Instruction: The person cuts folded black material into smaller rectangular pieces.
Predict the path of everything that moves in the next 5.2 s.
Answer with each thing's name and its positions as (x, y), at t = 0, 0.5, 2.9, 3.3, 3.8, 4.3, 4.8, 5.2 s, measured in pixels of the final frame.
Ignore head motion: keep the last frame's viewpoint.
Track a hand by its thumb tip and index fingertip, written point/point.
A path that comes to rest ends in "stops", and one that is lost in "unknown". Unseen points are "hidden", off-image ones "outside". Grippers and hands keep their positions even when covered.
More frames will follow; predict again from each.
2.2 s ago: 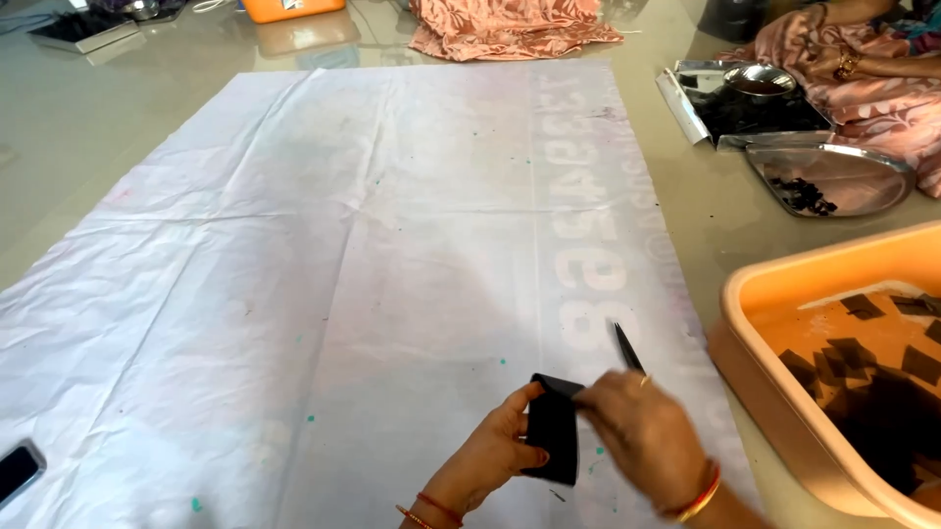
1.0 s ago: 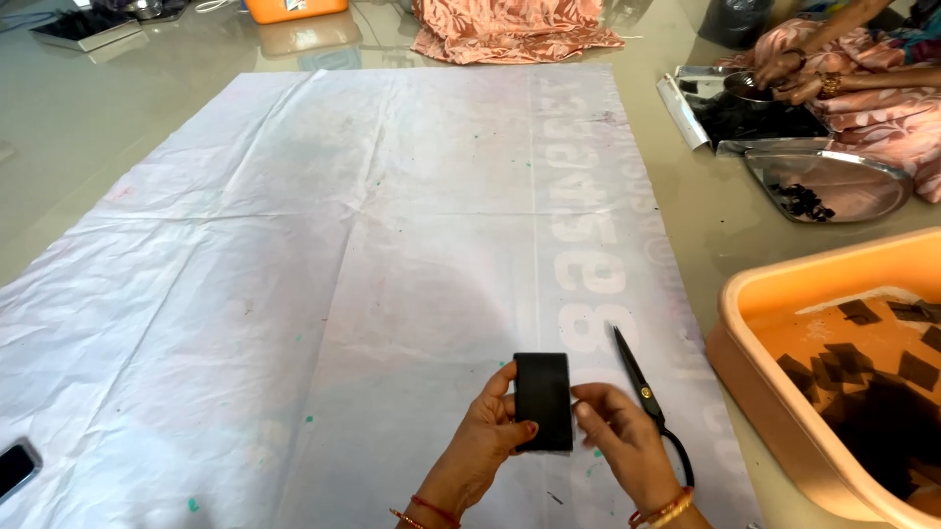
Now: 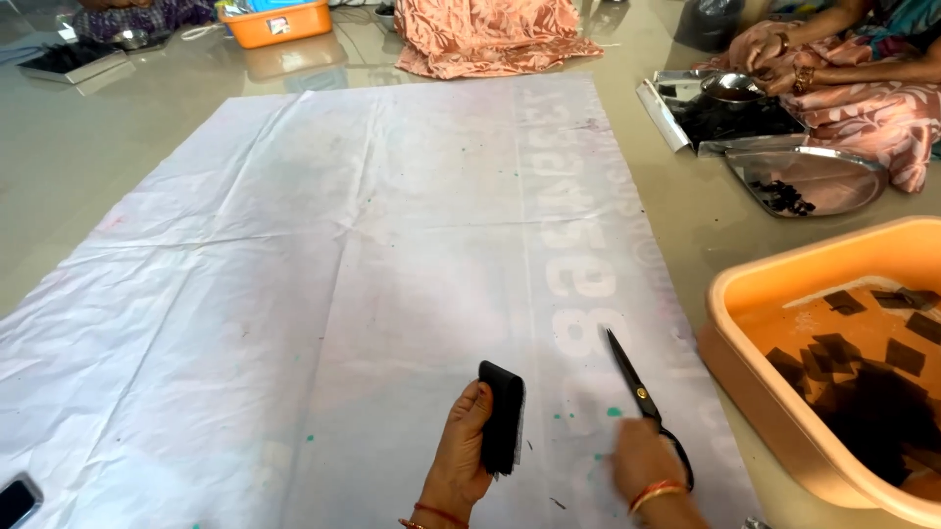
black tailor scissors: (643, 397) (622, 417) hidden (591, 464) (608, 410) stops
folded black fabric stack: (501, 417) (497, 423) (537, 461) (520, 437) (534, 435) (544, 444) (529, 470) (566, 454)
left hand: (485, 382)/(502, 383) (483, 384)/(502, 382) (541, 433)/(542, 443) (521, 408)/(529, 420) (532, 410)/(536, 423) (541, 428)/(546, 430) (512, 428)/(523, 445) (505, 469)/(498, 477)
right hand: (613, 459)/(624, 441) (628, 456)/(667, 440) unknown

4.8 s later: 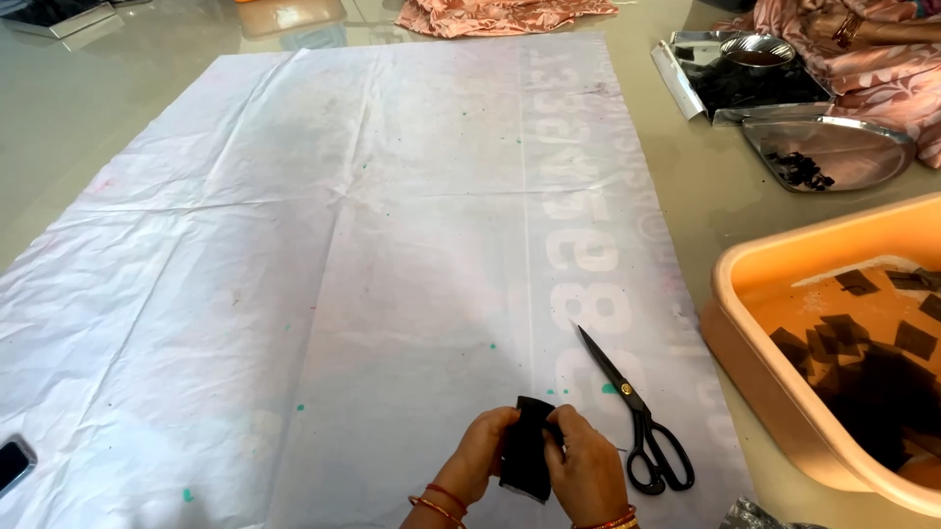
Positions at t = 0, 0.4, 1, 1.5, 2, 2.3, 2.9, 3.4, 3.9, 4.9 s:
folded black fabric stack: (528, 447) (567, 431) (572, 423) (567, 421) (561, 420) (570, 416) (561, 418) (553, 420) (548, 412) (501, 372)
folded black fabric stack: hidden (507, 472) (493, 492) stops
left hand: (512, 405)/(523, 422) (504, 443)/(498, 451) (548, 426)/(558, 426) (545, 411)/(563, 425) (547, 410)/(556, 421) (550, 404)/(557, 416) (549, 412)/(564, 413) (549, 396)/(565, 408) (549, 401)/(559, 405) (489, 365)/(501, 374)
right hand: (548, 432)/(555, 425) (580, 415)/(583, 412) (585, 400)/(584, 402) (580, 407)/(568, 411) (575, 403)/(566, 416) (579, 407)/(572, 405) (594, 424)/(569, 395) (580, 425)/(559, 402) (570, 399)/(571, 405) unknown

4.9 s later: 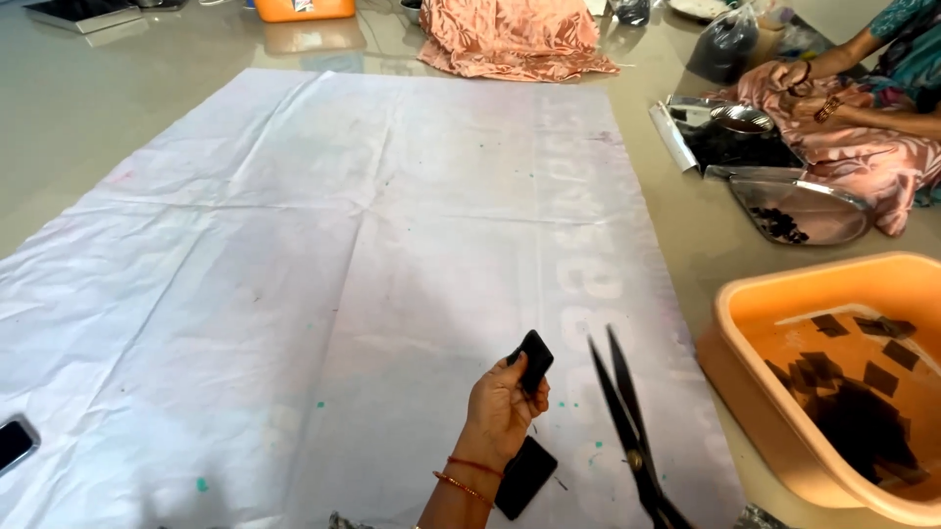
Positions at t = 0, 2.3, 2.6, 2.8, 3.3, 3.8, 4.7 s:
black tailor scissors: hidden hidden (632, 418) (642, 422) (666, 473) stops
folded black fabric stack: (531, 361) (564, 379) (562, 378) (566, 392) (593, 401) (674, 389) (710, 365)
large orange plastic tub: (841, 382) (841, 382) (841, 382) (841, 382) (833, 374) (798, 400) (798, 400)
left hand: (520, 354)/(530, 364) (555, 366)/(566, 375) (553, 364)/(563, 372) (557, 376)/(566, 385) (583, 384)/(589, 393) (686, 371)/(679, 369) (730, 365)/(711, 338)

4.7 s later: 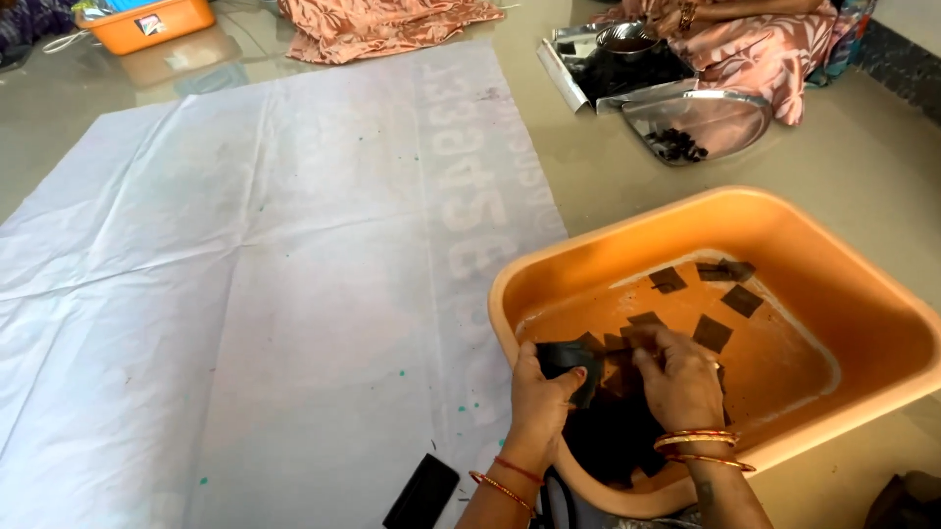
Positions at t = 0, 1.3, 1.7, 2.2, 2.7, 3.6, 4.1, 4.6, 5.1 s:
folded black fabric stack: (568, 369) (545, 359) (544, 362) (564, 365) (570, 360) (541, 353) (509, 334) (541, 345) (542, 352)
left hand: (585, 366)/(568, 335) (574, 363)/(545, 341) (555, 363)/(538, 338) (581, 364)/(567, 343) (583, 364)/(563, 337) (555, 359)/(534, 333) (531, 339)/(505, 321) (570, 357)/(546, 328) (573, 357)/(552, 341)
right hand: (629, 354)/(629, 342) (589, 363)/(589, 349) (636, 370)/(626, 347) (612, 359)/(601, 347) (609, 353)/(605, 354) (636, 338)/(627, 339) (540, 420)/(539, 416) (593, 348)/(604, 340) (585, 349)/(579, 344)

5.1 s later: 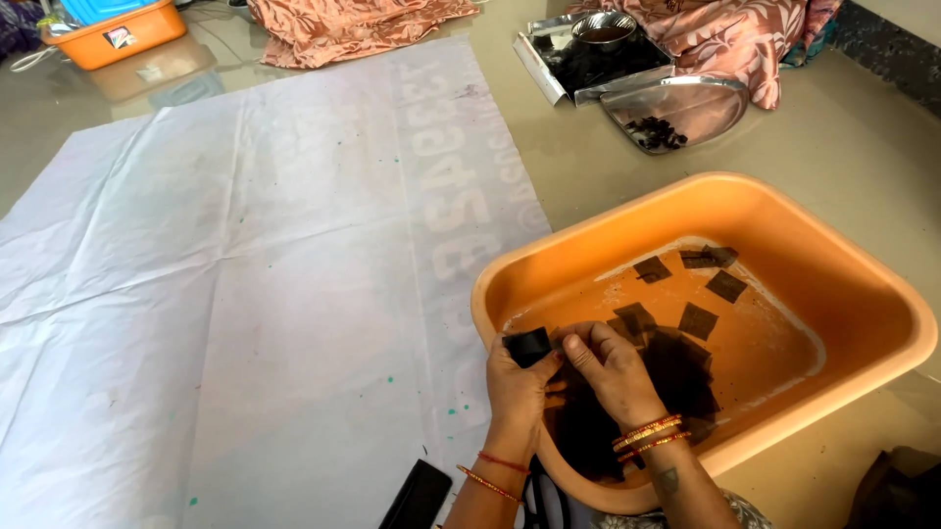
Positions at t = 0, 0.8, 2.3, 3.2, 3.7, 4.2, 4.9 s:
folded black fabric stack: (528, 347) (536, 348) (530, 343) (525, 339) (508, 339) (516, 345) (514, 348)
left hand: (558, 349)/(537, 334) (552, 351)/(536, 333) (533, 339)/(516, 321) (539, 343)/(518, 326) (528, 341)/(507, 328) (537, 344)/(514, 331) (540, 347)/(521, 331)
right hand: (571, 341)/(565, 336) (603, 337)/(595, 327) (588, 339)/(586, 338) (580, 344)/(593, 338) (602, 343)/(596, 332) (575, 343)/(584, 341) (570, 349)/(573, 343)

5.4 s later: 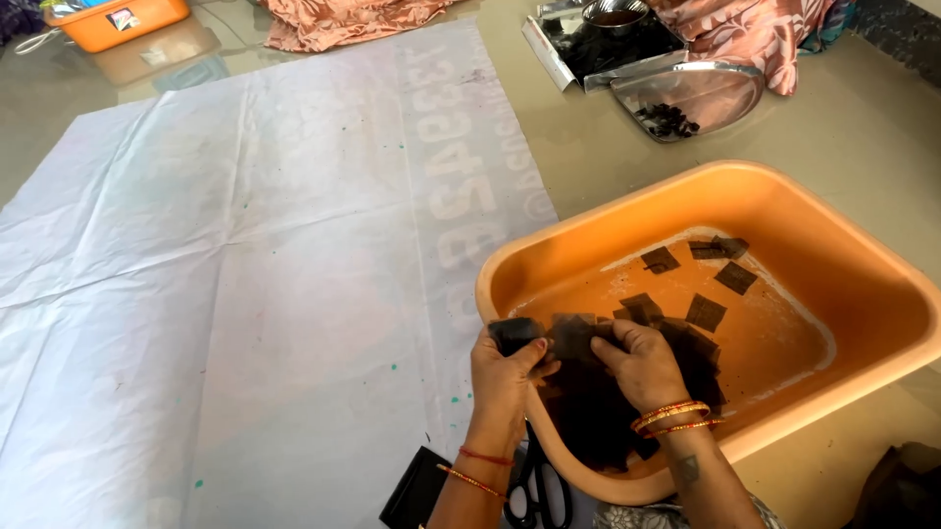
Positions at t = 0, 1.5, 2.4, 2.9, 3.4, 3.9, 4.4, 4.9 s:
folded black fabric stack: (416, 488) (416, 488) (412, 502) (395, 457) (404, 464) (389, 460) (387, 488) (406, 483)
left hand: (541, 335)/(528, 325) (510, 337)/(511, 335) (407, 499)/(398, 498) (379, 476)/(373, 462) (380, 478)/(381, 461) (369, 456)/(373, 452) (343, 469)/(358, 459) (374, 465)/(394, 461)
right hand: (590, 339)/(583, 335) (599, 340)/(609, 324) (417, 499)/(422, 451) (422, 449)/(415, 439) (429, 451)/(430, 434) (417, 443)/(418, 438) (428, 449)/(426, 455) (438, 444)/(439, 450)

